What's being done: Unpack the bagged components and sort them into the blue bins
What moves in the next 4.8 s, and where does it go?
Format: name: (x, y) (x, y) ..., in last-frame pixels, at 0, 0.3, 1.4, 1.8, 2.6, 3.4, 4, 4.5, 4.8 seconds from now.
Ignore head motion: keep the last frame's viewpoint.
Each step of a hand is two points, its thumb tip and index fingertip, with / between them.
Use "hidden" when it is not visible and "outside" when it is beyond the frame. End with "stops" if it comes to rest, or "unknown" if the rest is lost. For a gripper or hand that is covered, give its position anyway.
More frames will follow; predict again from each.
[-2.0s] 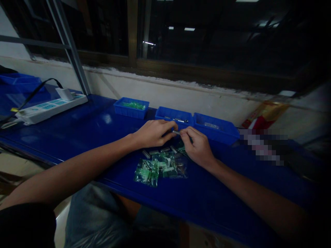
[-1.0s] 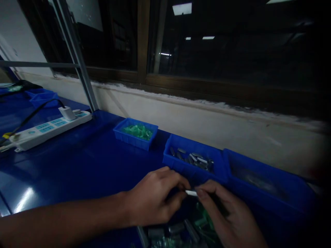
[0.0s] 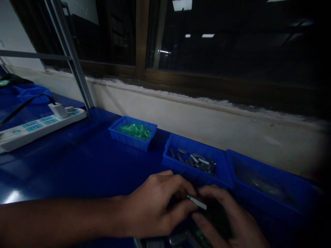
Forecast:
small gray metal piece: (197, 203) (197, 201) (196, 203) (196, 205) (197, 205) (184, 184) (138, 133) (170, 172) (170, 191)
left hand: (194, 207)/(196, 200) (195, 213)/(201, 201) (192, 209)/(197, 198) (193, 208)/(194, 206) (193, 202)/(190, 203) (181, 187)/(183, 182) (136, 134)/(137, 133) (169, 166)/(162, 178) (170, 182)/(157, 196)
right hand: (197, 205)/(197, 196) (203, 205)/(200, 214) (201, 208)/(195, 211) (199, 210)/(197, 205) (201, 210)/(198, 205) (222, 201)/(232, 175) (187, 167)/(191, 154) (176, 191)/(178, 168) (174, 198)/(170, 189)

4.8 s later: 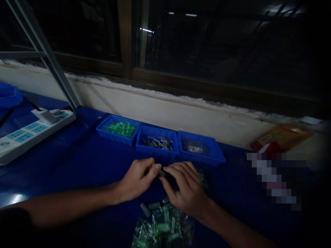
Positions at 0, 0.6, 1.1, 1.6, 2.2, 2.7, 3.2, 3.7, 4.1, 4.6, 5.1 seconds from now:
small gray metal piece: (161, 173) (161, 169) (164, 167) hidden hidden hidden hidden hidden hidden hidden hidden
small gray metal piece: hidden hidden hidden (151, 178) (158, 181) (157, 178) (158, 176) (160, 179) (158, 177) (160, 177) (159, 179)
left hand: (161, 167)/(153, 177) (162, 171)/(161, 170) (159, 166)/(159, 168) (147, 179)/(158, 180) (155, 179)/(159, 174) (155, 181)/(158, 179) (157, 183)/(158, 177) (156, 177)/(154, 179) (156, 180)/(158, 177) (157, 178)/(156, 178) (155, 176)/(153, 181)
right hand: (165, 177)/(162, 171) (167, 170)/(164, 169) (167, 170)/(166, 167) (171, 153)/(174, 145) (160, 185)/(156, 179) (162, 180)/(160, 180) (163, 180)/(159, 177) (161, 183)/(158, 175) (163, 179)/(159, 180) (163, 181)/(160, 177) (161, 184)/(159, 177)

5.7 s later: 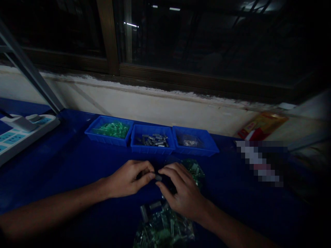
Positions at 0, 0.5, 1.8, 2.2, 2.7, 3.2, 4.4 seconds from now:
small gray metal piece: (158, 177) (158, 177) (161, 145) stops
pile of bagged components: (163, 226) (163, 226) (155, 223) (158, 192) (171, 184) stops
small bag of green parts: hidden hidden hidden hidden (156, 164) (151, 158) (154, 168)
left hand: (154, 176)/(153, 177) (155, 177)/(153, 177) (159, 200)/(161, 187) (148, 161)/(153, 159) (146, 156)/(152, 161) (148, 162)/(145, 163) (144, 173)/(152, 176)
right hand: (160, 182)/(159, 174) (162, 180)/(159, 175) outside/(149, 222) (154, 201)/(154, 177) (167, 169)/(164, 171) (161, 177)/(154, 167) (159, 170)/(157, 168)

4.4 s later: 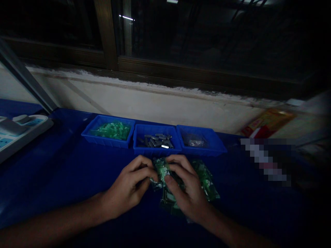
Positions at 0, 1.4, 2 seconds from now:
small bag of green parts: (160, 172) (155, 170) (106, 127)
left hand: (149, 178)/(158, 181) (151, 173)/(152, 181) (108, 124)/(110, 119)
right hand: (166, 175)/(163, 172) (167, 183)/(154, 167) (166, 190)/(153, 181)

